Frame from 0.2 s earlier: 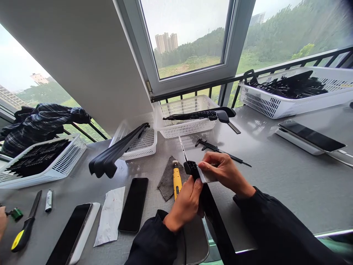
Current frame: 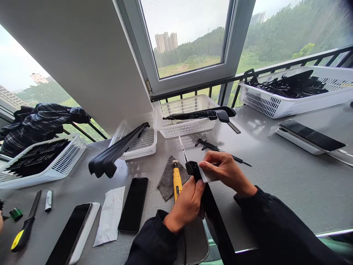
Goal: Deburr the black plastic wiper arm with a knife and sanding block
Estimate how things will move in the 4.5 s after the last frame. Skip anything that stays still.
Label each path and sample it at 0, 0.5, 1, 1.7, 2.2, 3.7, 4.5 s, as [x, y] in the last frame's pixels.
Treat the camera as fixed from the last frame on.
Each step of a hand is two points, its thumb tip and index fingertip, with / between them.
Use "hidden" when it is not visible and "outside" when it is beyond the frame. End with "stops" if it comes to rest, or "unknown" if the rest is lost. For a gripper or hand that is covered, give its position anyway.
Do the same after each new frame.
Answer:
black plastic wiper arm: [212, 211] [212, 211] [219, 215] [222, 212] [224, 209] [226, 220] [224, 218]
white-grey sanding block: [206, 172] [207, 172] [206, 173] [212, 175] [214, 164] [211, 175] [210, 169]
left hand: [202, 179]/[207, 185] [204, 179]/[209, 183] [213, 188]/[214, 195] unknown
right hand: [196, 165]/[208, 170] [197, 165]/[206, 170] [197, 167]/[204, 171] [195, 175]/[194, 168] [203, 158]/[202, 154] [201, 170]/[204, 178] [205, 155]/[204, 164]

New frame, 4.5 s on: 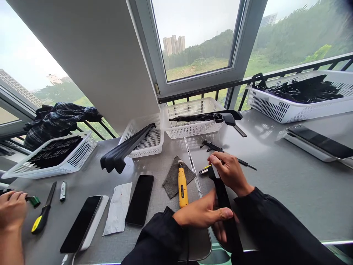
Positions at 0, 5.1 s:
white-grey sanding block: [215, 169] [197, 157]
right hand: [210, 156]/[209, 165] [196, 168]/[188, 142]

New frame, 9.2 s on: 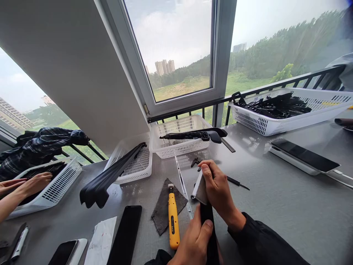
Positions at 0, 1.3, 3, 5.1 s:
black plastic wiper arm: [210, 225] [189, 230] [190, 229] [195, 228]
white-grey sanding block: [201, 186] [189, 207] [192, 207] [200, 196]
left hand: [207, 219]/[203, 203] [172, 199]/[176, 191] [178, 194]/[186, 188] [187, 196]/[197, 200]
right hand: [203, 165]/[198, 170] [186, 181]/[182, 183] [189, 181]/[186, 166] [197, 174]/[198, 158]

